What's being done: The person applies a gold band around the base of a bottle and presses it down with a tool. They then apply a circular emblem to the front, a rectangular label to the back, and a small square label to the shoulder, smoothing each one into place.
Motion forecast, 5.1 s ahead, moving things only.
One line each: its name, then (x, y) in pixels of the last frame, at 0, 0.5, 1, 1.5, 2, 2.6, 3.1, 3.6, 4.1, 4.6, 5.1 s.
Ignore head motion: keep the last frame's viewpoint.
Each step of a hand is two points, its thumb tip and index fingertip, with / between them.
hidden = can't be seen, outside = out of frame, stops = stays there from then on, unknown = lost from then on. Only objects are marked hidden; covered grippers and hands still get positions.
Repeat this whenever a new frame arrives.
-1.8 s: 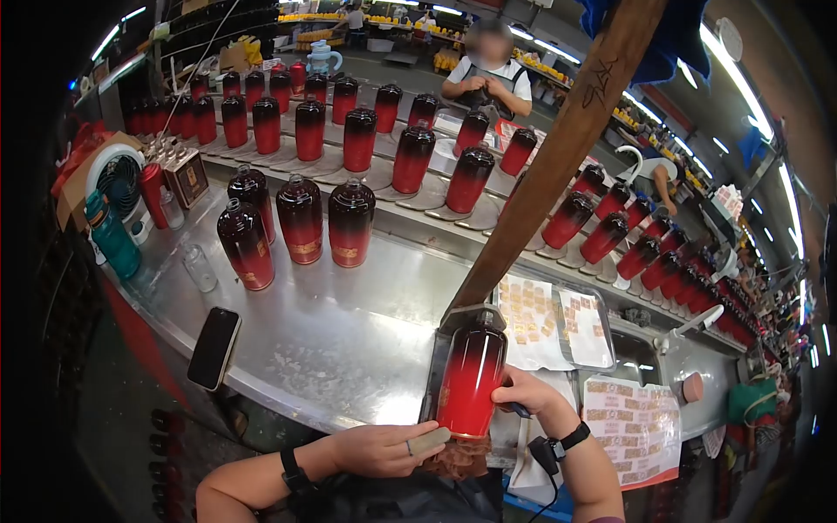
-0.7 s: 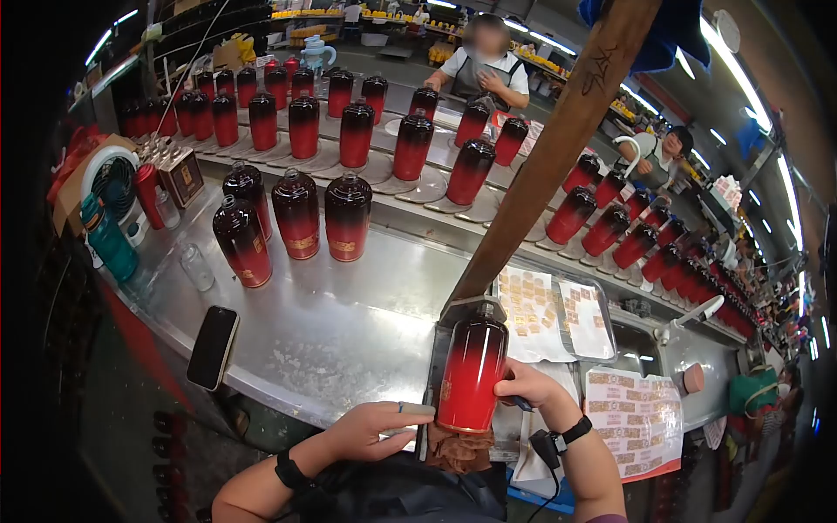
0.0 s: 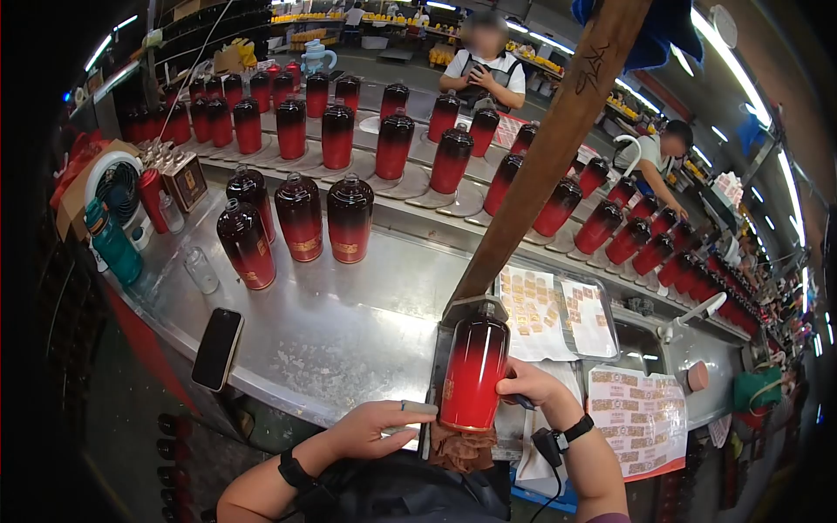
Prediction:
blue squeegee card: (521, 399) (521, 400) (521, 401) (522, 400) (520, 396) (519, 398) (520, 403) (498, 408) (479, 418) stops
left hand: (413, 435)/(434, 419) (413, 435)/(433, 420) (411, 435)/(433, 419) (401, 384)/(397, 313) (448, 243)/(402, 137) (443, 214)/(413, 137) (470, 244)/(445, 149) (463, 246)/(440, 147) (464, 243)/(446, 151) (466, 244)/(446, 140) (482, 236)/(492, 186)
right hand: (497, 388)/(473, 366) (496, 388)/(472, 364) (496, 389)/(472, 367) (498, 388)/(474, 372) (498, 388)/(477, 373) (495, 393)/(475, 372) (492, 393)/(476, 366) (479, 402)/(502, 352) (456, 396)/(477, 352) stops

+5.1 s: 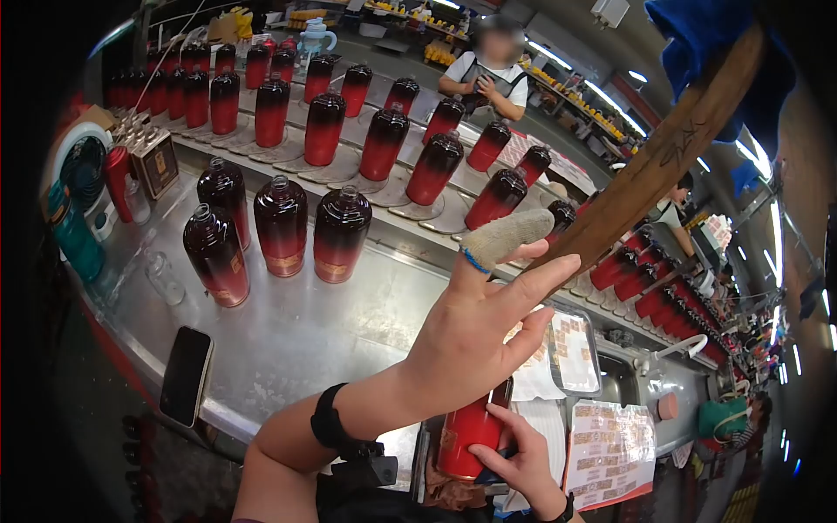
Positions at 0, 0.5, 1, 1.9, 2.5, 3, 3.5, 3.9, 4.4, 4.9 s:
red and black bottle: (473, 425) (476, 421) (476, 419) (481, 399) (484, 388) (494, 396) (493, 391) (496, 389) (498, 385) (499, 382)
left hand: (538, 312)/(571, 266) (538, 306)/(583, 259) (515, 288)/(563, 218) (504, 304)/(585, 268) (559, 478)/(593, 468) (545, 498)/(564, 495) (527, 490)/(547, 489) (541, 499)/(566, 479) (540, 465)/(575, 458) (542, 466)/(593, 448)

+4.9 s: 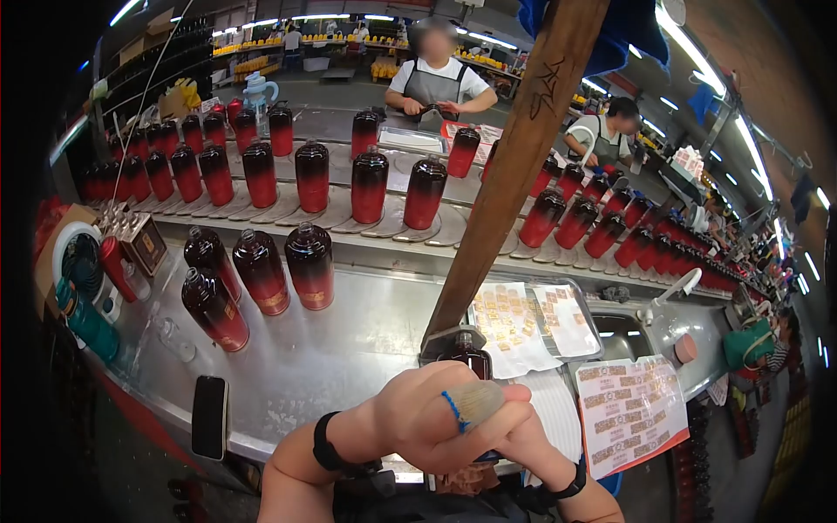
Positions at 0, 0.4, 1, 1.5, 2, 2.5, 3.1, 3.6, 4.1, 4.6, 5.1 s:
red and black bottle: (467, 361) (465, 361) (465, 364) (466, 363) (465, 364) (465, 366) (464, 366) (464, 366) (464, 366) (472, 366) (473, 400)
blue squeegee card: (488, 456) hidden hidden hidden hidden hidden hidden hidden hidden (488, 450) (539, 433)
left hand: (486, 427)/(521, 402) (484, 442)/(529, 417) (492, 440)/(522, 427) (498, 443)/(528, 426) (492, 445)/(529, 421) (494, 455)/(520, 435) (489, 458)/(535, 438) (487, 459)/(530, 442) (488, 461)/(530, 441) (487, 426)/(516, 410) (451, 474)/(474, 455)
right hand: (466, 430)/(471, 387) (466, 431)/(467, 388) (466, 435)/(470, 387) (466, 436)/(470, 386) (467, 433)/(468, 390) (468, 434)/(472, 385) (470, 434)/(471, 385) (470, 435)/(473, 385) (467, 434)/(470, 386) (473, 421)/(472, 386) (520, 399)/(510, 381)

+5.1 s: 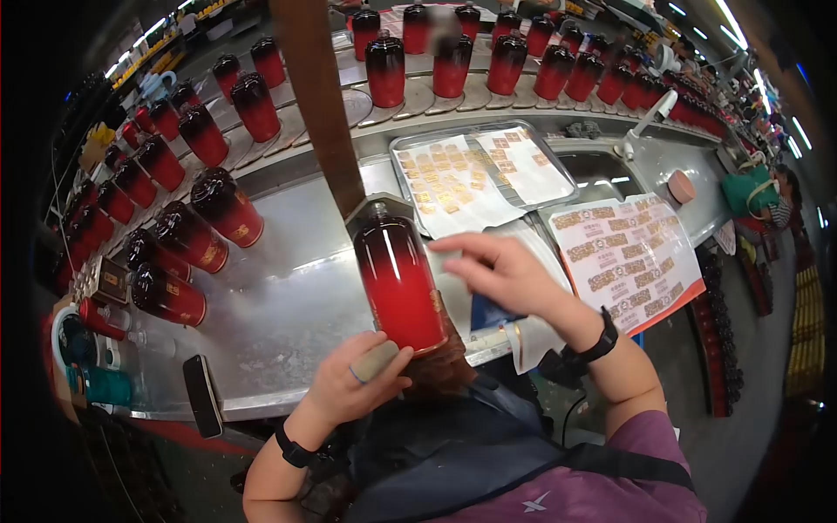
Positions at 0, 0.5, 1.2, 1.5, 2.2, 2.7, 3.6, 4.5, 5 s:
red and black bottle: (399, 284) (400, 286) (400, 288) (403, 285) (403, 283) (403, 281) (398, 284) (384, 289) (377, 288)
blue squeegee card: (490, 310) (579, 254) (523, 330) (578, 242) (557, 169) (561, 165) (600, 184) (580, 267) (572, 272)
left hand: (403, 381)/(414, 354) (401, 357)/(396, 323) (409, 355)/(365, 285) (411, 353)/(366, 283) (409, 355)/(362, 286) (409, 356)/(362, 285) (400, 355)/(358, 282) (403, 364)/(357, 291) (403, 359)/(351, 288)
right hand: (451, 270)/(435, 249) (550, 207)/(542, 224) (481, 294)/(478, 316) (545, 204)/(543, 219) (542, 159)/(557, 153) (552, 151)/(560, 145) (588, 168)/(589, 167) (547, 236)/(545, 235) (539, 246)/(536, 244)

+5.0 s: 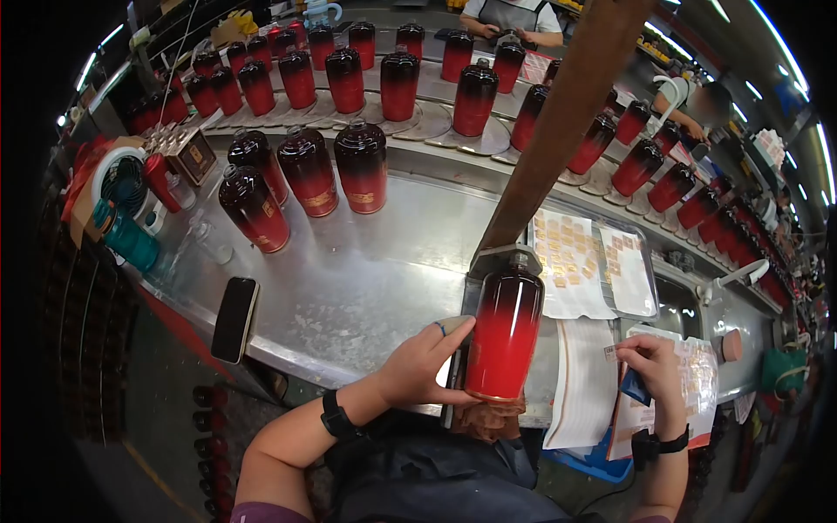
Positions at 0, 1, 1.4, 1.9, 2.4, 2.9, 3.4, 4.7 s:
red and black bottle: (505, 332) (514, 331) (515, 332) (515, 332) (517, 334) (533, 338) (539, 336) (506, 332)
blue squeegee card: (634, 386) (624, 389) (624, 389) (624, 392) (626, 396) (620, 406) (578, 435) (558, 362)
small square gold label: (611, 353) (598, 358) (597, 358) (597, 359) (601, 362) (589, 367) (550, 393) (517, 322)
left hand: (475, 397)/(474, 317) (474, 393)/(479, 321) (473, 395)/(480, 322) (474, 396)/(480, 322) (476, 395)/(480, 321) (493, 397)/(492, 327) (528, 410)/(537, 395) (485, 293)/(511, 295)
right hand: (621, 352)/(619, 350) (609, 357)/(605, 355) (607, 356)/(603, 354) (607, 360)/(603, 357) (610, 363)/(606, 360) (601, 368)/(597, 354) (552, 410)/(559, 383) (533, 317)/(535, 302)

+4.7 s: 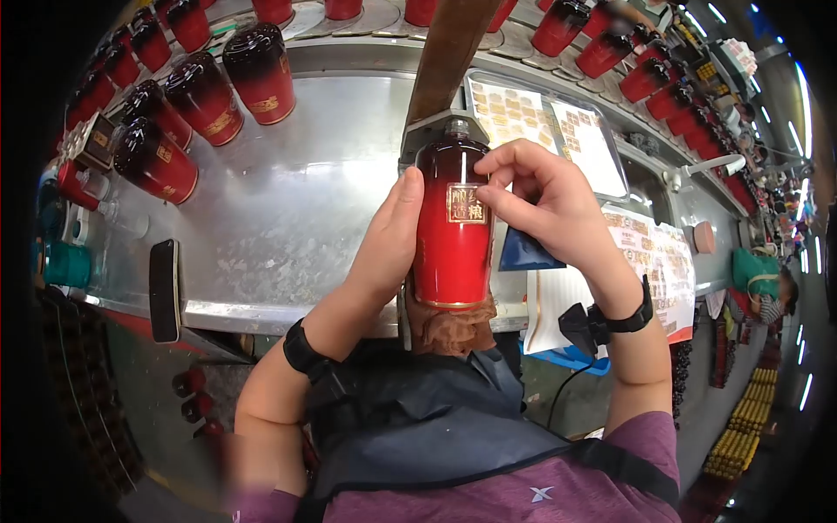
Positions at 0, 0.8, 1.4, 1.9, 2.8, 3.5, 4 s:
blue squeegee card: (528, 251) (516, 256) (515, 255) (537, 222) hidden (498, 255) (516, 247)
left hand: (418, 173)/(454, 174) (455, 183)/(440, 153) (458, 191)/(437, 152) (444, 180)/(438, 149) (462, 200)/(444, 153) unknown
right hand: (486, 194)/(485, 176) (479, 193)/(484, 159) (477, 195)/(483, 158) (553, 177)/(518, 178) unknown

